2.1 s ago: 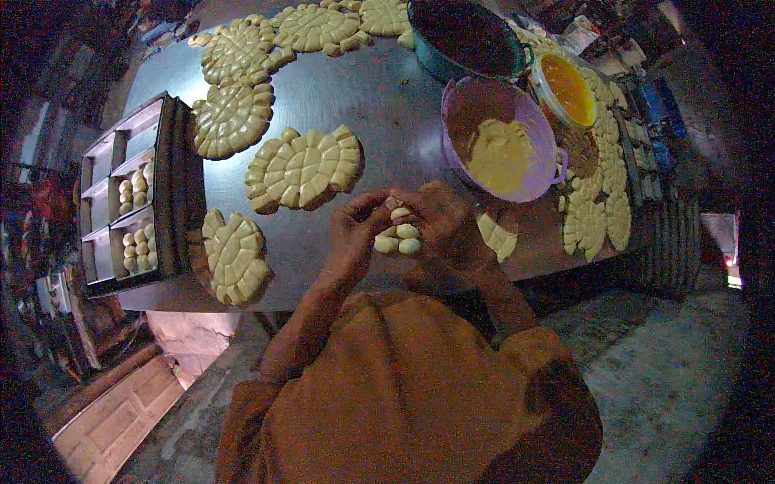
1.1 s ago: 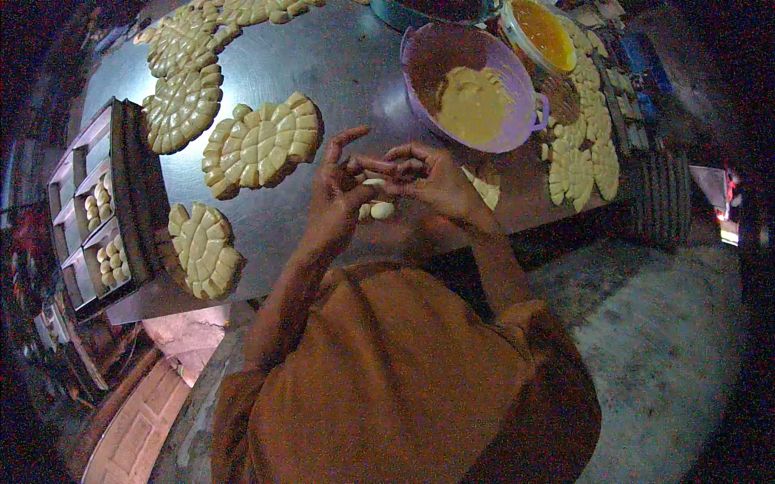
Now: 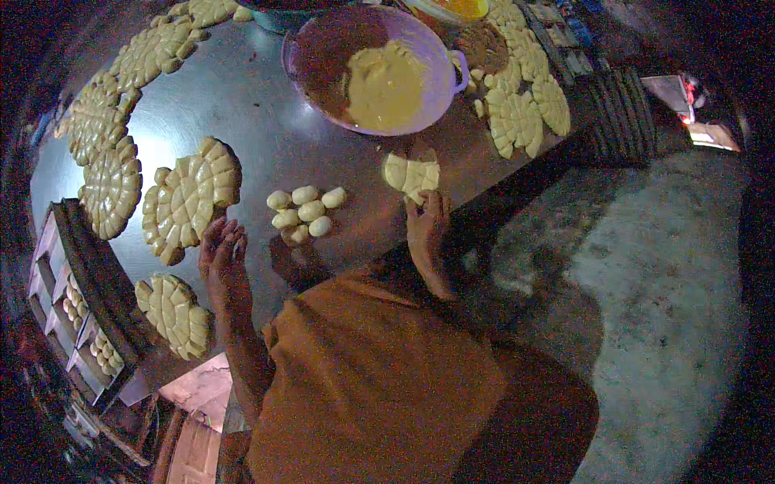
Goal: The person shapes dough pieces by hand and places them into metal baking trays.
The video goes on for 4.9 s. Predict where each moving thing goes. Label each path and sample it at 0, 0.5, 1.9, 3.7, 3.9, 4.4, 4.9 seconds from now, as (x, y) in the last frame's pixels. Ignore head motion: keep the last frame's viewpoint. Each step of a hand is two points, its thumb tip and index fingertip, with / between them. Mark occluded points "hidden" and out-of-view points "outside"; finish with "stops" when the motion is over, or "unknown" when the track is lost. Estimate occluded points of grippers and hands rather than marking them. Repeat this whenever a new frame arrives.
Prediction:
dough piece with yellow filling: (419, 196) (411, 239) hidden (349, 32) (273, 126) (270, 169) (273, 207)
left hand: (230, 234)/(222, 219) (292, 222)/(294, 210) (364, 202)/(358, 168) (268, 168)/(285, 162) (264, 173)/(286, 156) (222, 188)/(243, 178) (267, 218)/(260, 205)
right hand: (411, 200)/(424, 194) (416, 252)/(408, 243) (399, 198)/(374, 176) (376, 44)/(366, 14) (296, 148)/(280, 80) (304, 171)/(290, 131) (291, 204)/(265, 186)

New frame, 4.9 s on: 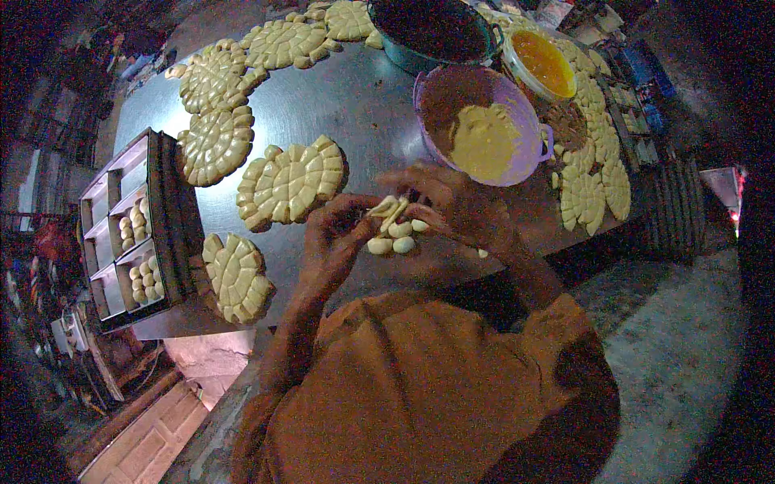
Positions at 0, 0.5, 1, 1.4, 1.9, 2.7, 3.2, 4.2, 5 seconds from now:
dough piece with yellow filling: (387, 211) (354, 195) (358, 184) (359, 187) (378, 202) (420, 225) (423, 240) (429, 237) (429, 237)
left hand: (380, 216)/(375, 206) (353, 189)/(368, 186) (351, 190)/(354, 170) (360, 190)/(362, 185) (373, 202)/(378, 196) (424, 229)/(421, 185) (337, 215)/(335, 193) (379, 234)/(379, 225) (486, 251)/(496, 234)
right hand: (402, 214)/(388, 191) (378, 224)/(363, 193) (377, 190)/(379, 173) (374, 210)/(374, 187) (389, 210)/(383, 184) (432, 223)/(431, 197) (431, 251)/(423, 238) (475, 254)/(498, 251) (544, 195)/(547, 189)

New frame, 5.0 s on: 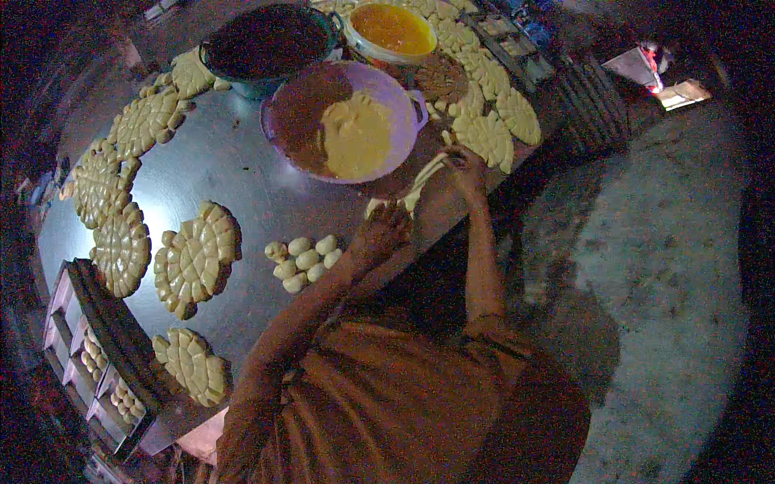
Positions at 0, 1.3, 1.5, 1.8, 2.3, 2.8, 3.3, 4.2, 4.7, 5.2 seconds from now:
dough piece with yellow filling: (430, 169) (314, 212) (308, 220) (322, 184) (347, 128) (365, 18) (360, 29) (372, 34) (266, 157) (252, 226)
left hand: (407, 237)/(409, 216) (260, 197)/(297, 165) (261, 199)/(292, 172) (337, 227)/(330, 201) (282, 224)/(284, 215) (193, 284)/(196, 282) (195, 277)/(201, 273) (194, 285)/(197, 281) (272, 218)/(286, 202) (226, 258)/(239, 242)
right hand: (443, 158)/(444, 150) (321, 217)/(305, 195) (316, 220)/(301, 204) (345, 222)/(330, 209) (370, 133)/(359, 109) (368, 28)/(364, 18) (371, 34)/(368, 24) (371, 22)/(372, 10) (287, 164)/(266, 113) (272, 222)/(258, 192)

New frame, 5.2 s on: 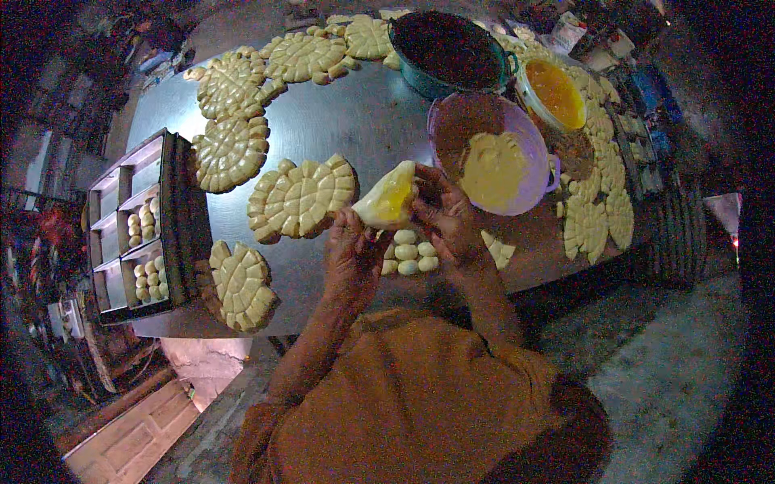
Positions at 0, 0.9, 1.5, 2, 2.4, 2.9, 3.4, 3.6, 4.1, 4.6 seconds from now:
dough piece with yellow filling: (387, 198) (378, 233) (365, 221) (374, 218) (382, 231) (384, 233) (408, 226) (410, 225) (421, 233) hidden
left hand: (352, 211)/(367, 205) (355, 215)/(363, 208) (361, 229)/(360, 205) (368, 214)/(369, 204) (372, 225)/(375, 217) (374, 229)/(380, 225) (408, 233)/(403, 224) (416, 227)/(409, 199) (402, 227)/(395, 185) (379, 230)/(384, 220)
right hand: (408, 204)/(405, 174) (400, 230)/(389, 217) (372, 237)/(375, 214) (389, 234)/(378, 217) (391, 239)/(386, 220) (389, 244)/(388, 227) (415, 227)/(412, 225) (429, 226)/(425, 212) (440, 235)/(430, 219) (416, 233)/(409, 220)

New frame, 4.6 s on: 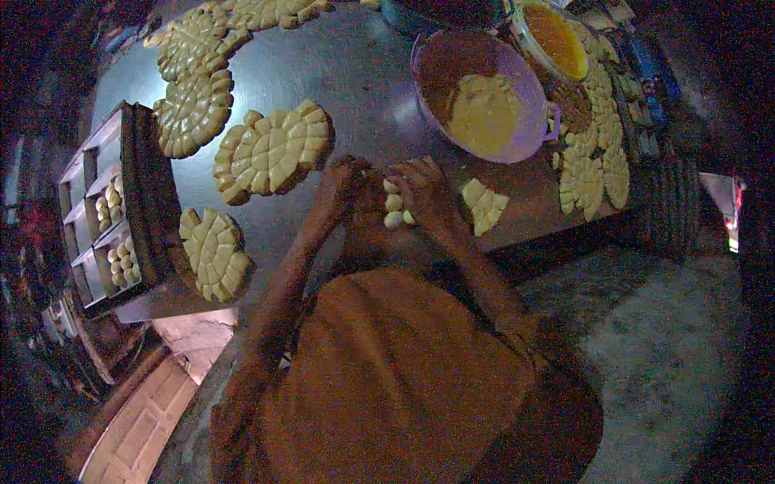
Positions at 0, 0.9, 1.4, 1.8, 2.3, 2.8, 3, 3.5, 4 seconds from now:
small dough ball: (353, 174) (335, 165) (352, 180) (359, 191) (351, 198) (355, 180) hidden hidden hidden
left hand: (358, 180)/(363, 169) (333, 169)/(334, 160) (348, 175)/(356, 170) (361, 191)/(363, 186) (366, 205)/(343, 155) (335, 186)/(331, 166) (349, 195)/(349, 175) (356, 200)/(364, 179) (371, 217)/(374, 179)
right hand: (400, 182)/(392, 167) (346, 173)/(347, 162) (359, 196)/(353, 173) (366, 183)/(365, 175) (365, 190)/(359, 167) (367, 183)/(362, 172) (374, 187)/(365, 174) (390, 188)/(386, 176) (384, 219)/(377, 178)

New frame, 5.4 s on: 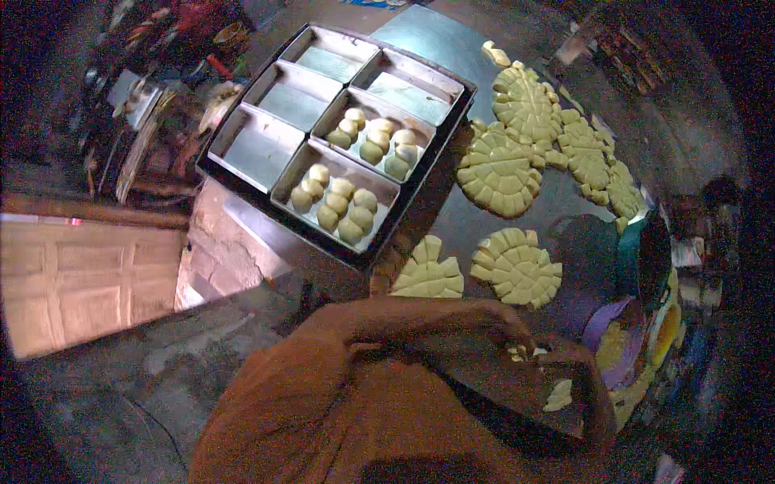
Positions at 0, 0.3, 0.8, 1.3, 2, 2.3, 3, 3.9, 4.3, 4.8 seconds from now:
cluster of dough balls: (523, 353) (456, 115) (423, 75) (431, 84) (423, 96) (412, 97) (425, 91) stops
small dough chunk: hidden hidden hidden hidden hidden hidden hidden (548, 369) (552, 374) (593, 411)
left hand: (516, 347)/(525, 343) (439, 145)/(446, 143) (397, 99)/(411, 85) (412, 107)/(436, 72) (404, 112)/(425, 87) (417, 113)/(438, 97) (405, 83)/(423, 66) (545, 363)/(544, 354) (541, 368)/(540, 362) (554, 378)/(552, 370)
right hand: (536, 368)/(529, 352) (461, 164)/(462, 147) (418, 106)/(429, 87) (437, 113)/(439, 76) (437, 119)/(437, 103) (439, 111)/(441, 104) (448, 124)/(450, 111) (554, 378)/(555, 372) (558, 382)/(560, 378) (588, 415)/(594, 411)

